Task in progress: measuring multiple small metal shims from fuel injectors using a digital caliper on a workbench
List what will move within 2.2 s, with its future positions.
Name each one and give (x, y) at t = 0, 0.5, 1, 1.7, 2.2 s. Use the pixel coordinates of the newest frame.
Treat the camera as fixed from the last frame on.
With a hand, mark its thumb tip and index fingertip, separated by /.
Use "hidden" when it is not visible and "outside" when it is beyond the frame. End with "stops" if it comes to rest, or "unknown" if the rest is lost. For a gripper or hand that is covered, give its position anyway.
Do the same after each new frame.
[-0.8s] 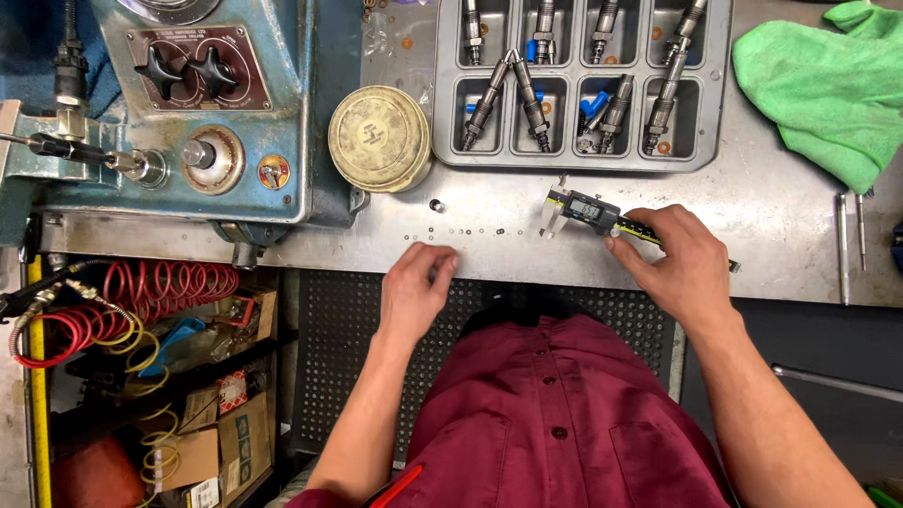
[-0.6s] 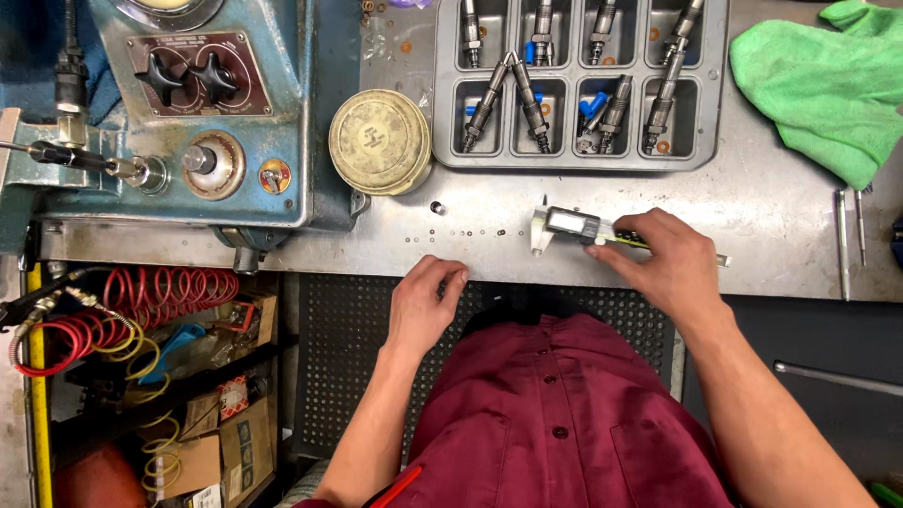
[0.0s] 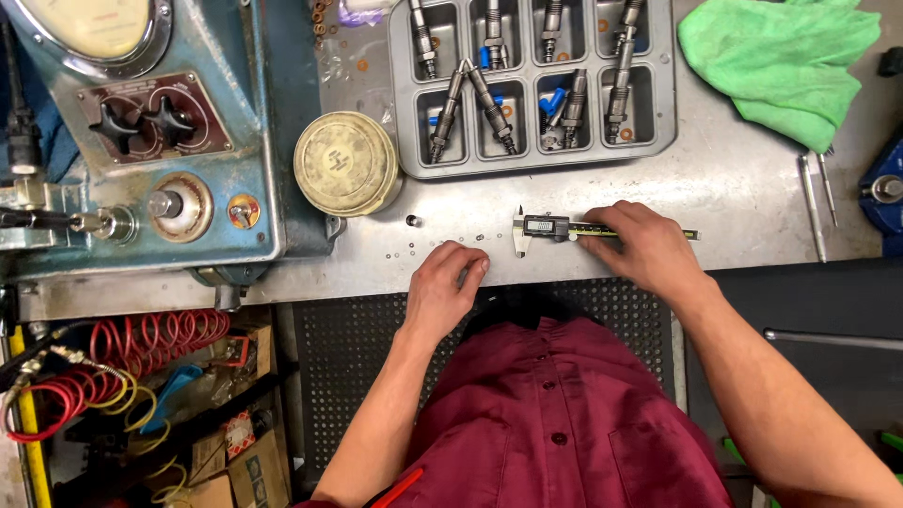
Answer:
digital caliper: (583, 230) (618, 214) (664, 184) stops
green microfiber cloth: (780, 63) (780, 63) (780, 63) (623, 185) (636, 248)
left hand: (485, 263)/(486, 263) (494, 257)/(495, 258) (541, 225)/(542, 211) (678, 200)/(681, 172) (634, 269)/(644, 248)
right hand: (582, 243)/(588, 221) (603, 225)/(606, 207) (634, 201)/(637, 182) (711, 193)/(703, 164) (699, 207)/(744, 153)

